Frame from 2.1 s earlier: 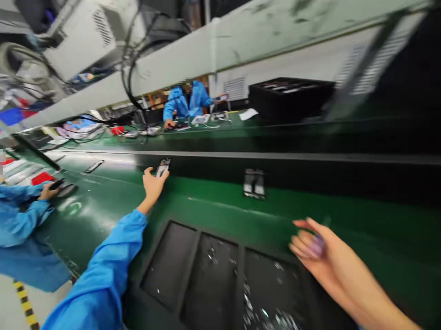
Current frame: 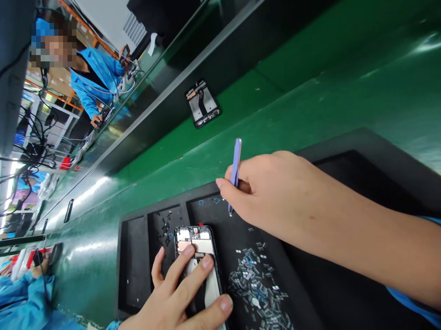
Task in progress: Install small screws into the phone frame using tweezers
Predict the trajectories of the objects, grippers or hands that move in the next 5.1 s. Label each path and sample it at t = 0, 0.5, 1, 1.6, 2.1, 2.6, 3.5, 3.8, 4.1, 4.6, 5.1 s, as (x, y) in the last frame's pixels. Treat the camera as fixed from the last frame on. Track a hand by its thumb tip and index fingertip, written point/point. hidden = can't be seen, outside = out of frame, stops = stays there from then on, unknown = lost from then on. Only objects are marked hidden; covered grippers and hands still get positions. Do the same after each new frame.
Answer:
purple tweezers: (235, 172) (268, 140) (151, 202) (156, 211) (157, 231) (157, 210) (161, 261) (147, 248) (133, 233) (138, 230) (187, 228)
phone frame with black ribbon cable: (198, 278) (207, 282) (216, 285) (219, 285) (219, 288) (220, 279) (214, 287) (165, 305) (166, 328) (166, 328) (171, 324)
left hand: (198, 306)/(226, 303) (211, 308)/(234, 302) outside/(229, 305) outside/(227, 304) outside/(230, 305) outside/(228, 303) (212, 326)/(225, 306) outside/(162, 311) (136, 263)/(149, 251) (139, 255)/(157, 250) (183, 279)/(181, 252)
right hand: (220, 179)/(256, 199) (209, 163)/(234, 212) (136, 213)/(161, 225) (146, 225)/(162, 231) (143, 243)/(169, 241) (150, 220)/(155, 224) (161, 252)/(150, 257) unknown

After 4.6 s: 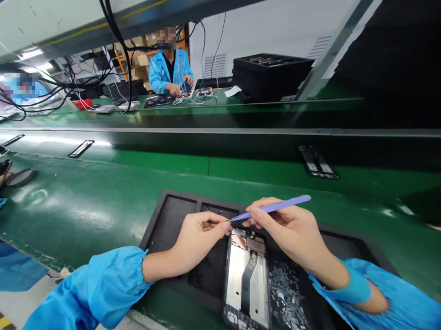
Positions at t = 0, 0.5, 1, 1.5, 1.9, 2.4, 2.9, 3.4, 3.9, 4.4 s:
purple tweezers: (271, 208) (287, 225) (287, 229) (287, 230) (287, 231) (289, 227) (288, 225) (297, 225) stops
phone frame with black ribbon cable: (247, 279) (251, 278) (255, 276) (256, 277) (258, 277) (258, 278) (257, 280) (259, 284) stops
left hand: (232, 224)/(231, 228) (241, 258)/(240, 240) (237, 253)/(236, 231) (236, 251)/(237, 227) (238, 251)/(239, 229) (237, 250)/(237, 229) (236, 251)/(239, 229) (237, 250)/(239, 230) (239, 254)/(240, 229) (239, 255)/(241, 228)
right hand: (248, 209)/(249, 215) (265, 214)/(286, 224) (263, 220)/(282, 230) (266, 221)/(283, 232) (267, 221)/(281, 232) (268, 217)/(283, 228) (271, 218)/(283, 226) (279, 217)/(292, 224) stops

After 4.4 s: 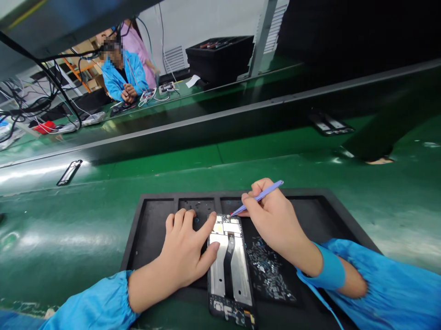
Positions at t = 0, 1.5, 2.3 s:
purple tweezers: (258, 198) (257, 198) (258, 181)
left hand: (215, 242)/(215, 215) (214, 242)/(214, 216) (241, 279)/(222, 231)
right hand: (241, 196)/(254, 198) (240, 197)/(254, 198) (239, 185)/(246, 187)

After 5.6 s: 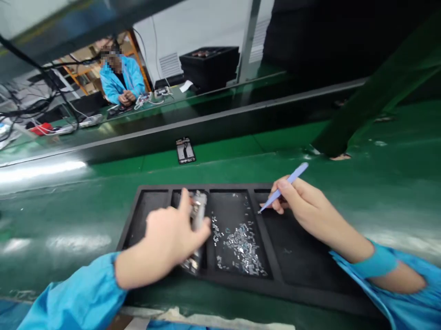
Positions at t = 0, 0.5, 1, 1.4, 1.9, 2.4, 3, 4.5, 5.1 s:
purple tweezers: (284, 187) (238, 163) (203, 178) (201, 180) (201, 178) (209, 168) (198, 186) (203, 180) (201, 184)
phone frame with black ribbon cable: (195, 231) (201, 252) (202, 221) (202, 220) (203, 224) (203, 226) (200, 230) (208, 241) (209, 242)
left hand: (199, 213)/(180, 188) (241, 301)/(225, 231) (218, 243)/(223, 222) (213, 239)/(224, 221) (220, 245)/(225, 224) (219, 245)/(224, 224) (231, 265)/(227, 235) (239, 309)/(227, 232) (237, 302)/(226, 233)
right hand: (275, 181)/(273, 197) (231, 164)/(231, 179) (198, 177)/(199, 188) (196, 181)/(197, 190) (195, 178)/(198, 190) (201, 169)/(199, 175) (189, 190)/(190, 195) (192, 185)/(205, 196) (191, 187)/(208, 201)

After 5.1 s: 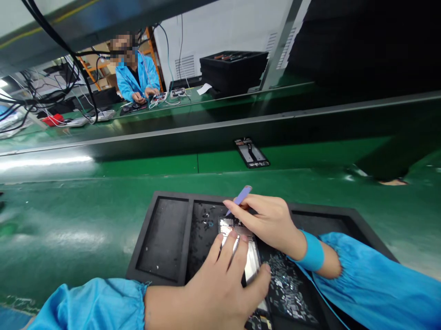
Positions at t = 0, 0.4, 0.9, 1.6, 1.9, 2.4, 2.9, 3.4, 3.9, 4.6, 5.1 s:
purple tweezers: (238, 200) (236, 198) (239, 191) (253, 188) (254, 190) (267, 196) (285, 204) (275, 203) (264, 196) (260, 197) (259, 196)
phone frame with black ribbon cable: (245, 272) (245, 273) (243, 273) (240, 266) (242, 263) (241, 266) (241, 268) (241, 268) (241, 268) (241, 268) (242, 264)
left hand: outside/(268, 265) outside/(268, 264) outside/(269, 266) (233, 228)/(225, 222) (226, 221)/(223, 225) unknown
right hand: (227, 203)/(244, 220) (224, 202)/(240, 215) (227, 193)/(241, 210) (242, 183)/(250, 207) (239, 183)/(250, 207) unknown

